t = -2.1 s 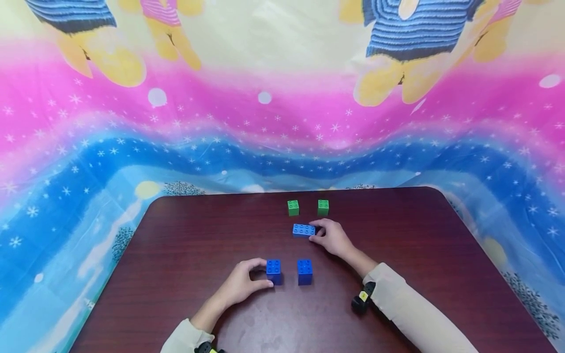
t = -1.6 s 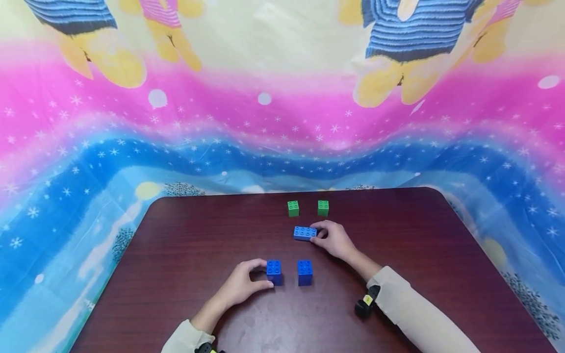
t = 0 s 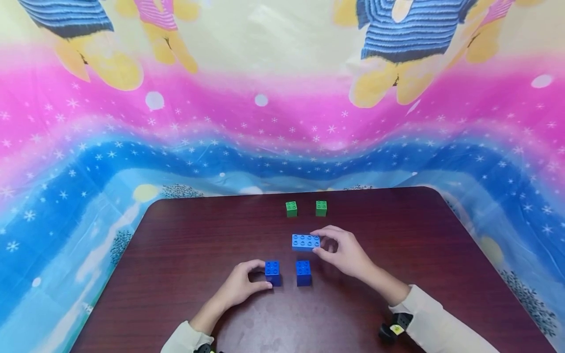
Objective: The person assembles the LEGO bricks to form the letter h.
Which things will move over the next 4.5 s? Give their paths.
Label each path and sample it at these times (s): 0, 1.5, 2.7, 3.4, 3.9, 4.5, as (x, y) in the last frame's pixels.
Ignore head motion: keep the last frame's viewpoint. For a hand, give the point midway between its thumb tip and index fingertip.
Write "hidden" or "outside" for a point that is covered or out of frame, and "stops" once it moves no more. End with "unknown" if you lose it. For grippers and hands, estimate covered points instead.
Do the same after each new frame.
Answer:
light blue 2x4 brick: (305, 242) (286, 264) (281, 267) stops
right hand: (314, 245) (294, 264) (290, 267) (286, 267) (286, 267) (297, 268)

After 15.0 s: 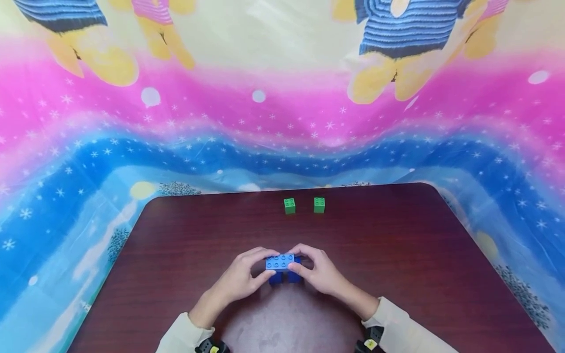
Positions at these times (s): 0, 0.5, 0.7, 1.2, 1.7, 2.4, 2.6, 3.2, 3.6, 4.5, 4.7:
right hand: (289, 262) (287, 262) (287, 262) (287, 262) (288, 261) (324, 225) (331, 217) (328, 202) (324, 202) (323, 207) (324, 207)

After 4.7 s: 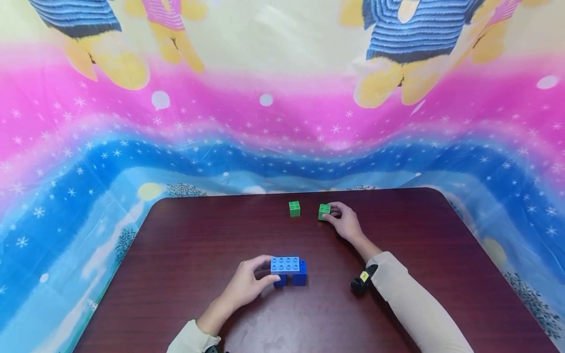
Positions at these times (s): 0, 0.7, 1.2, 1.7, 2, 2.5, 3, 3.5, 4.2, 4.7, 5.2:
green square brick: (324, 212) (328, 215) (327, 217) (323, 222) (316, 229) (300, 245) (284, 258) (280, 261) stops
right hand: (328, 210) (332, 214) (332, 217) (327, 223) (320, 232) (303, 248) (286, 261) (282, 263) (278, 260) stops

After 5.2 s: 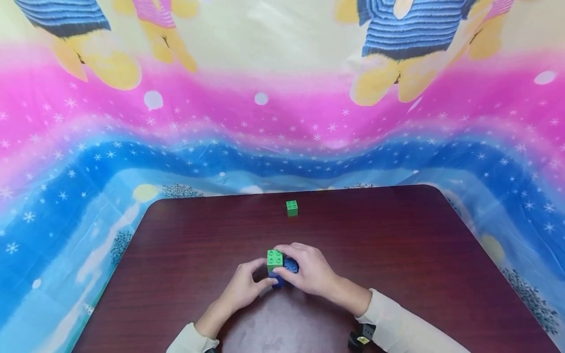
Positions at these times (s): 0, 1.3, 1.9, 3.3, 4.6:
left hand: (281, 273) (281, 273) (276, 274) (278, 203) (295, 205)

